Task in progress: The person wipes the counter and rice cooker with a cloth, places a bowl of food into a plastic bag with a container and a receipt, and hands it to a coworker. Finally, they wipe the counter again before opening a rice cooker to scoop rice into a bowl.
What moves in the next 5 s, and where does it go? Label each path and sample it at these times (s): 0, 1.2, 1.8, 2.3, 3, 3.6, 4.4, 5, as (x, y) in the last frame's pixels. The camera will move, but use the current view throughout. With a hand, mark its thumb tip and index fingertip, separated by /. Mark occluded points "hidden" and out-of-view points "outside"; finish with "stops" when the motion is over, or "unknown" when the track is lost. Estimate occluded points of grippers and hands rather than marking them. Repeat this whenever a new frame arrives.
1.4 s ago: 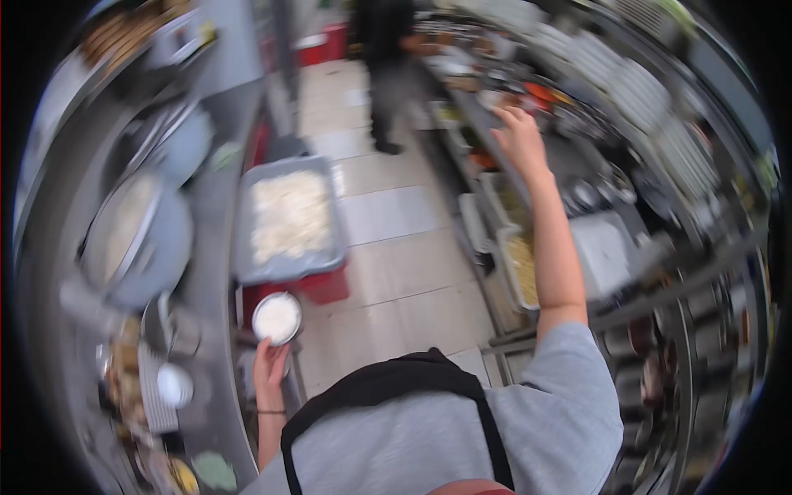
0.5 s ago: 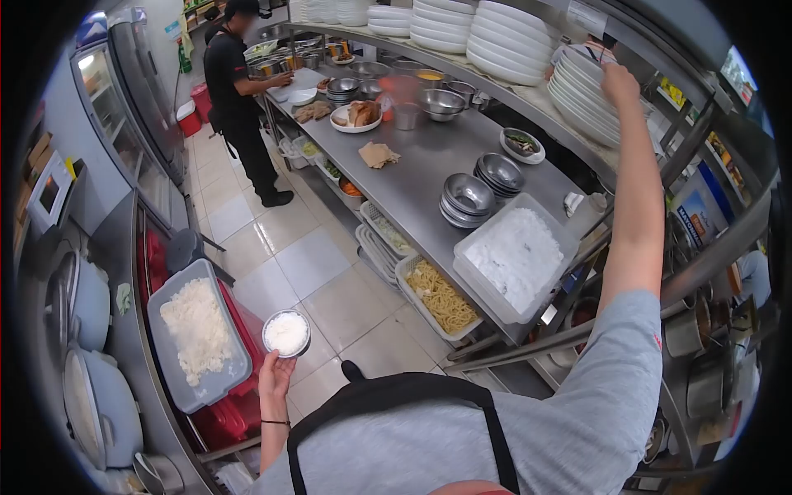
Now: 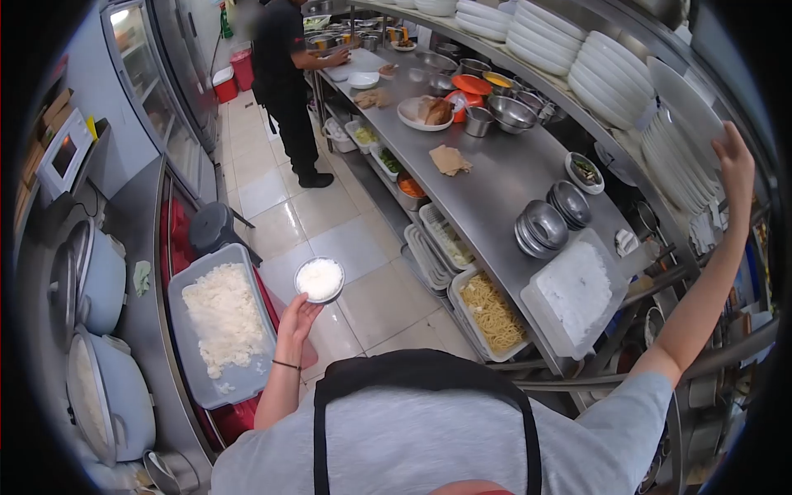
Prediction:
metal rice mold cup: (319, 280) (478, 180) (467, 155) (403, 207) (263, 433) (173, 487) (170, 475) (170, 475)
large white plate: (687, 109) (488, 181) (475, 189) stops
thin round mold insert: hidden hidden (481, 186) (440, 171) hidden hidden hidden hidden
left hand: (305, 291)/(310, 288) (484, 179)/(478, 171) (469, 160)/(465, 143) (403, 205)/(396, 206) (272, 469)/(271, 458) outside outside outside
right hand: (716, 137)/(723, 120) (490, 213)/(489, 208) (475, 196)/(477, 194) (446, 170)/(448, 169) (288, 340)/(295, 337) (238, 339)/(243, 337) (197, 339)/(187, 333) (196, 381)/(192, 373)

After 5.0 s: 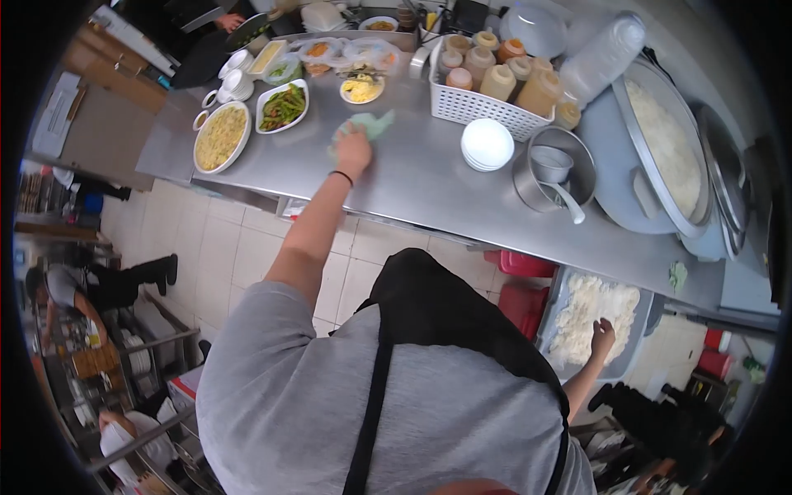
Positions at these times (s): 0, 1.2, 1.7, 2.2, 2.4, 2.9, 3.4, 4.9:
large green cloth: (361, 131) (590, 240) (580, 237) stops
small crumpled green cloth: (677, 275) (677, 275) (677, 275) (677, 275) (677, 275) (679, 278) (651, 219) (542, 236)
steel rice cooker lid: (720, 171) (720, 171) (720, 171) (708, 165) (709, 167) (710, 163) (676, 160) (676, 142)
left hand: (364, 142)/(362, 126) (661, 229)/(664, 223) (722, 161)/(719, 153) (739, 163)/(744, 161) (743, 164)/(745, 165) (742, 137)/(749, 147) (702, 125)/(711, 134) (432, 120)/(428, 100)
right hand: (596, 319)/(602, 315) (666, 232)/(658, 216) (662, 232)/(655, 217) (671, 235)/(662, 224) (668, 225)/(662, 220) (688, 262)/(694, 268) (660, 229)/(668, 223) (550, 247)/(548, 224)

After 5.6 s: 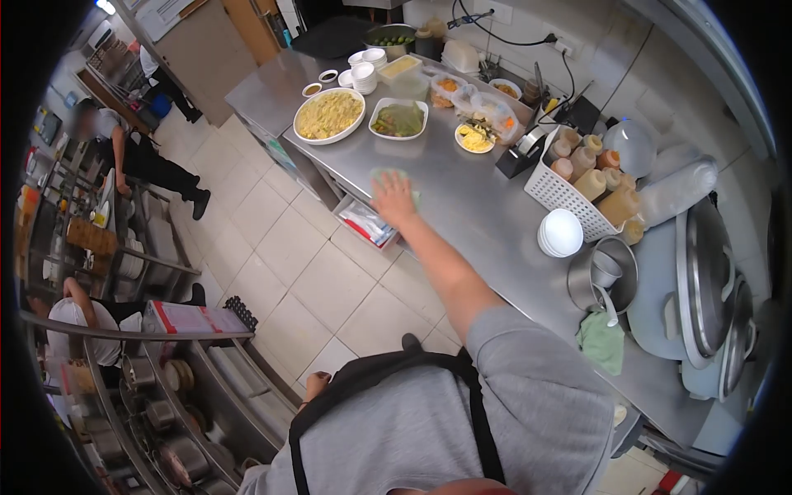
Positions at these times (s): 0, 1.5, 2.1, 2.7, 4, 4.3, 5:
small crumpled green cloth: (396, 188) (641, 371) stops
white plastic rice paddle: (606, 304) (606, 304) (606, 304) (606, 304) (606, 304) (606, 304) (601, 285)
left hand: (329, 372)/(328, 373) (327, 335)/(327, 338) (303, 354)/(305, 355) (294, 183)/(295, 184) (434, 140)/(436, 143) (504, 224)/(505, 223) (557, 219)/(559, 212)
right hand: (378, 198)/(381, 175) (678, 318)/(670, 322) (470, 170)/(465, 169) (454, 121)/(452, 124) (498, 375)/(503, 370) (512, 418)/(523, 411) (615, 289)/(617, 291)

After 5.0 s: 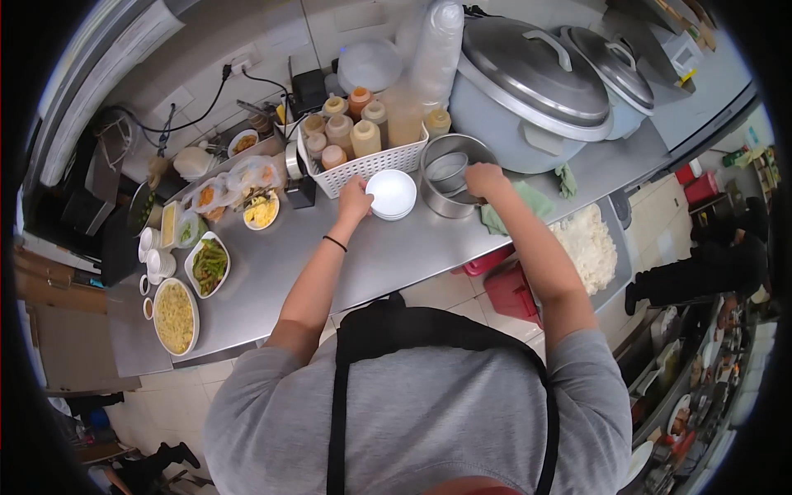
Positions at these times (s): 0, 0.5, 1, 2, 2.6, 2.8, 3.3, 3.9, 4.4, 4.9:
steel rice cooker lid: (535, 69) (535, 69) (543, 68) (595, 59) (600, 54) stops
small white bowl: (391, 193) (400, 184) (384, 174) (393, 151) (431, 102) (432, 100) (425, 102) (433, 106) (435, 100) (437, 101)
white plastic rice paddle: (460, 188) (516, 56) (533, 18) (597, 19) (502, 58) (511, 59) (514, 64) (509, 56) (519, 65) (529, 85)
left hand: (373, 193)/(367, 187) (381, 182)/(373, 167) (389, 188)/(379, 176) (399, 166)/(383, 157) (438, 111)/(427, 101) (441, 108)/(430, 98) (435, 109)/(420, 100) (440, 114)/(428, 104) (442, 109)/(429, 97) (444, 109)/(431, 97)
right hand: (473, 179)/(476, 176) (554, 62)/(555, 61) (560, 34)/(554, 32) (602, 25)/(603, 24) (508, 62)/(504, 62) (514, 73)/(511, 73) (524, 62)/(520, 61) (510, 67)/(510, 69) (523, 68)/(522, 68) (536, 96)/(534, 97)

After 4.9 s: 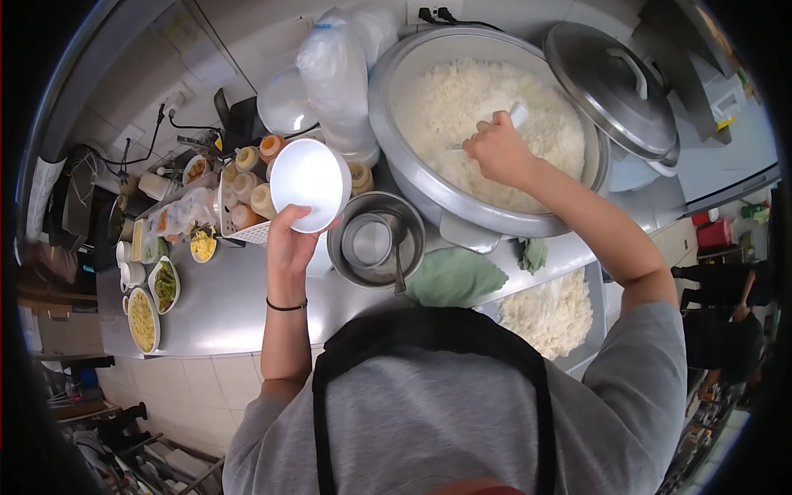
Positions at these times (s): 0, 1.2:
small white bowl: (309, 184) (465, 99)
white plastic rice paddle: (488, 131) (527, 56)
left hand: (305, 205)/(309, 175) (433, 74)/(465, 73)
right hand: (487, 153)/(484, 154) (536, 69)/(526, 59)

